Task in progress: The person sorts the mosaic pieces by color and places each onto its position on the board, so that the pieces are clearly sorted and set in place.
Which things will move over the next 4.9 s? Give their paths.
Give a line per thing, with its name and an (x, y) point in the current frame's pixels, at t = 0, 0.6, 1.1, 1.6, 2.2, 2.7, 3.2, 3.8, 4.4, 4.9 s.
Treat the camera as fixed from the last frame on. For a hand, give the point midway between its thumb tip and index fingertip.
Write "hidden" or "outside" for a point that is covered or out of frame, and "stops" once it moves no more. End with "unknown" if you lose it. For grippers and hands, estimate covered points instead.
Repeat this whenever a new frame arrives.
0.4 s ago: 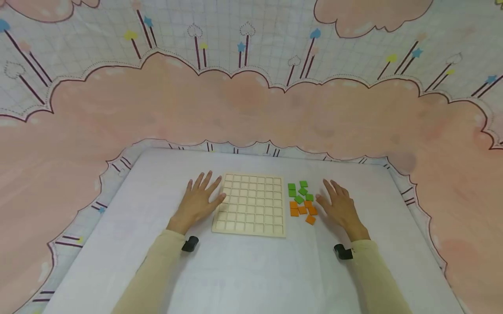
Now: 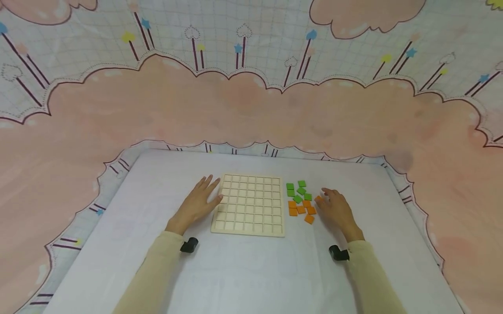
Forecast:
orange square mosaic tile: (318, 200) (318, 200) (318, 199) (319, 199) (316, 199) (310, 194) (297, 195) (285, 196) (270, 196) (258, 197)
left hand: (216, 187) (213, 196) (213, 201) stops
right hand: (315, 194) (315, 198) (315, 199) (314, 198) (314, 196) (306, 193) (293, 193) (281, 194) (267, 194) (254, 196)

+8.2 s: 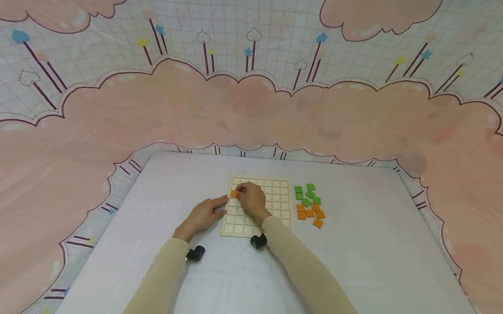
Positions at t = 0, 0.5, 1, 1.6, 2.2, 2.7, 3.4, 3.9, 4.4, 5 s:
right hand: (231, 191) (232, 191) (231, 187) (238, 185) (258, 190) (276, 194) (295, 195) (307, 200) (316, 207) (316, 213)

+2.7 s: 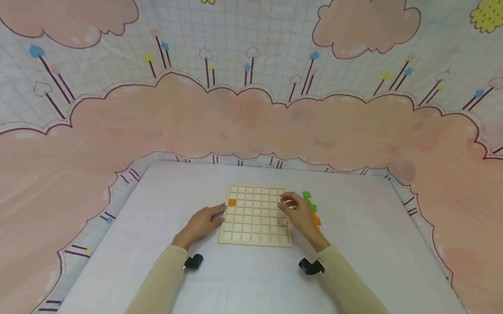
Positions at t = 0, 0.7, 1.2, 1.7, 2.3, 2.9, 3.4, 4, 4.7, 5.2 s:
orange square mosaic tile: (317, 222) (317, 222) (317, 222) (317, 222) (317, 222) (317, 221) (317, 220) (311, 214) (293, 212) (282, 206)
right hand: (274, 200) (291, 201) (304, 206) (312, 213) (313, 219) (313, 221) (314, 219) (307, 213) (290, 211) (279, 205)

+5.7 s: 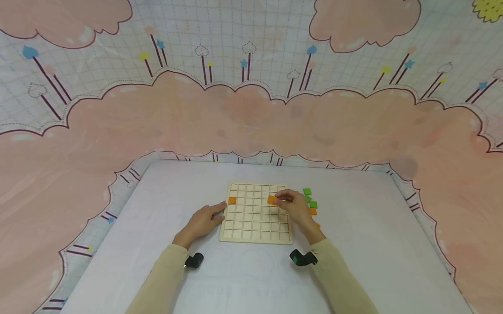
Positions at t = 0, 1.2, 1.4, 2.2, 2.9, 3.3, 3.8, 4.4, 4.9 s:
orange square mosaic tile: (272, 200) (253, 195) (250, 196) (243, 198) stops
right hand: (269, 199) (250, 194) (246, 194) (240, 196) (238, 197) (237, 199) (238, 197) (246, 197) (259, 198)

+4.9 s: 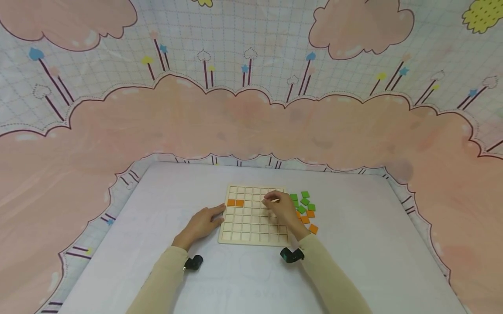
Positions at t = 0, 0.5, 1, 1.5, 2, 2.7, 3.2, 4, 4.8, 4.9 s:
orange square mosaic tile: (314, 229) (314, 229) (314, 229) (314, 229) (314, 229) (314, 229) (313, 229) (314, 228) (304, 218) (302, 216)
right hand: (258, 200) (274, 201) (289, 204) (298, 211) (307, 218) (310, 226) (309, 229) (310, 227) (302, 215) (300, 214)

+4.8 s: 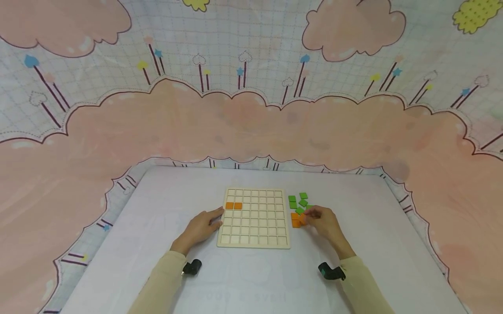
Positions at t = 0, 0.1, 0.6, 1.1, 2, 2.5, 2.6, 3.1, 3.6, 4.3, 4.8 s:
orange square mosaic tile: (303, 219) (300, 218) (291, 212) (281, 211) (268, 206) (257, 206) (256, 206) (250, 205) (248, 204) stops
right hand: (300, 217) (298, 215) (287, 211) (277, 210) (264, 204) (253, 203) (251, 203) (245, 202) stops

